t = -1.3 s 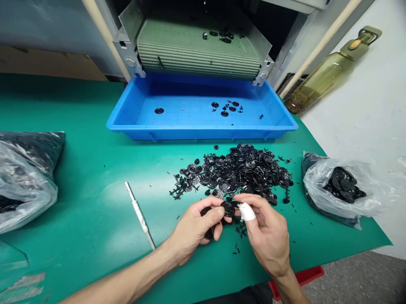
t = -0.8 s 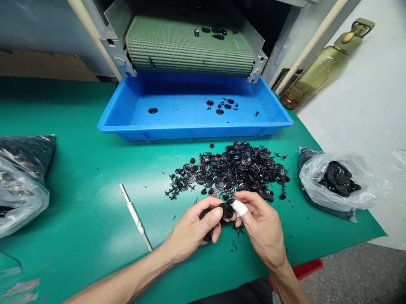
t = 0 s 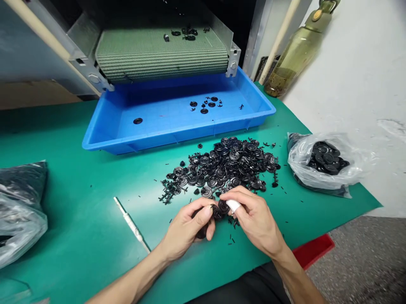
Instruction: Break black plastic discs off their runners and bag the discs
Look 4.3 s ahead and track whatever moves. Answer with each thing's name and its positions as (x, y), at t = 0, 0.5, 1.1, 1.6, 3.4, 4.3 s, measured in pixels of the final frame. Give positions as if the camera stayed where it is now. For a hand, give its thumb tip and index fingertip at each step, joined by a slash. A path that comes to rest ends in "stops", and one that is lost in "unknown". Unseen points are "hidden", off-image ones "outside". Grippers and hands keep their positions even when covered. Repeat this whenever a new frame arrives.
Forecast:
black plastic disc with runner: (221, 209) (220, 211) (221, 218) (218, 214) hidden hidden
left hand: (212, 208)/(216, 214) (215, 205)/(218, 214) (217, 212)/(220, 221) (216, 207)/(214, 220) (355, 169)/(355, 167) (160, 199)/(169, 191)
right hand: (236, 205)/(219, 201) (230, 219)/(218, 204) (235, 220)/(213, 210) (236, 202)/(219, 193) (261, 195)/(248, 182) unknown

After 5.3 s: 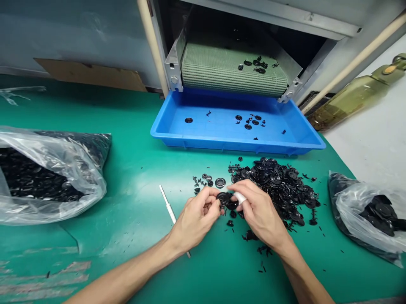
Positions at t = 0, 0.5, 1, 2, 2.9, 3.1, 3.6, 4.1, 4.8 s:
stack of black plastic discs: (224, 200) (222, 198) (224, 208) (201, 206) (196, 198) (198, 205) (210, 215) (210, 228) (208, 213)
left hand: (219, 201)/(223, 202) (214, 202)/(217, 200) (221, 208)/(222, 213) (207, 192)/(208, 195) (197, 182)/(201, 189) (204, 187)/(205, 193) (223, 211)/(225, 215) (218, 205)/(217, 227) (219, 205)/(219, 205)
right hand: (241, 198)/(228, 189) (233, 208)/(222, 186) (234, 213)/(219, 201) (228, 185)/(218, 180) (229, 198)/(218, 198) (227, 202)/(222, 202) (236, 212)/(228, 214) (224, 213)/(214, 212) (256, 177)/(247, 175)

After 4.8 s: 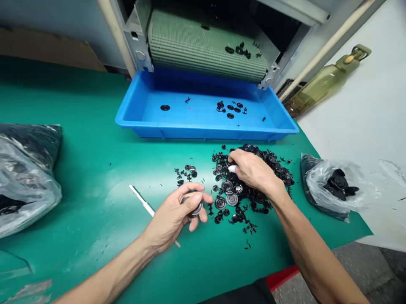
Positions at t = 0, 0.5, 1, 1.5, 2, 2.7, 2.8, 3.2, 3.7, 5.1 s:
stack of black plastic discs: (192, 204) (197, 213) (206, 217) (205, 221) (199, 216) (206, 212) (206, 212) (203, 211) (197, 215) (199, 212)
left hand: (203, 195)/(203, 196) (207, 196)/(212, 200) (215, 198)/(217, 205) (211, 202)/(212, 212) (209, 194)/(209, 202) (220, 207)/(220, 214) (218, 205)/(217, 220) (211, 197)/(215, 203) (209, 195)/(210, 204) (212, 197)/(210, 197)
right hand: (239, 164)/(230, 163) (246, 167)/(233, 163) (225, 195)/(214, 196) (216, 202)/(208, 209) (239, 172)/(230, 172) (225, 209)/(218, 200) (225, 208)/(213, 201) (233, 189)/(223, 184) (240, 191)/(226, 188) (239, 198)/(228, 200)

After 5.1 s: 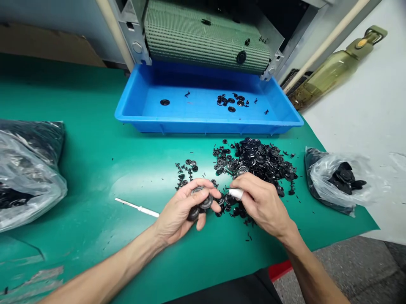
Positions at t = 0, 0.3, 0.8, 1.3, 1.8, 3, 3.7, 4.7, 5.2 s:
stack of black plastic discs: (199, 205) (205, 212) (208, 215) (210, 219) (195, 200) (203, 206) (202, 203) (204, 210) (209, 212)
left hand: (212, 190)/(210, 191) (217, 194)/(216, 213) (221, 201)/(225, 210) (220, 200)/(220, 217) (199, 179)/(205, 183) (215, 191)/(217, 192) (216, 194)/(219, 197) (216, 196)/(218, 193) (223, 205)/(222, 218)
right hand: (239, 191)/(228, 194) (230, 202)/(219, 201) (232, 206)/(225, 208) (224, 201)/(219, 205) (226, 199)/(219, 195) (232, 186)/(230, 180) (223, 199)/(219, 198) (241, 198)/(223, 192) (232, 208)/(220, 206)

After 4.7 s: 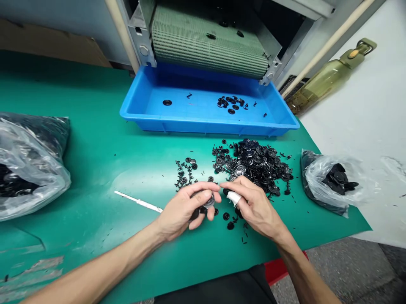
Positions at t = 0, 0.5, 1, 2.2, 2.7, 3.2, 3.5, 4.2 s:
stack of black plastic discs: (202, 205) (207, 207) (205, 199) (206, 209) (208, 212) (202, 204) (198, 206) (206, 217)
left hand: (214, 192)/(216, 189) (221, 201)/(219, 214) (213, 188)/(216, 183) (216, 191)/(214, 209) (215, 193)/(214, 213) (211, 189)/(215, 197) (208, 185)/(211, 192) (221, 198)/(216, 212)
right hand: (238, 195)/(221, 189) (229, 204)/(218, 202) (247, 177)/(236, 168) (227, 202)/(213, 184) (226, 201)/(213, 187) (244, 175)/(234, 166) (248, 174)/(238, 172) (225, 200)/(215, 201)

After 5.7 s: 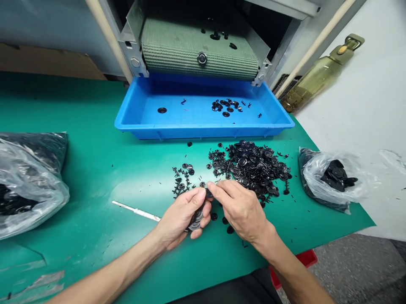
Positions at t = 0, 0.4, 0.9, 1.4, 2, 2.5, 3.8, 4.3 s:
stack of black plastic discs: (197, 215) (202, 218) (219, 222) (197, 213) (202, 219) (209, 224) stops
left hand: (210, 190)/(208, 205) (217, 202)/(213, 215) (221, 213)/(218, 228) (203, 190)/(208, 197) (216, 197)/(213, 213) (221, 206)/(215, 222) (217, 200)/(215, 212) (222, 208)/(220, 216)
right hand: (222, 195)/(207, 186) (228, 207)/(219, 211) (225, 209)/(219, 213) (245, 189)/(236, 188) (227, 214)/(216, 218) (222, 206)/(215, 210) (233, 204)/(216, 198) (232, 210)/(219, 209)

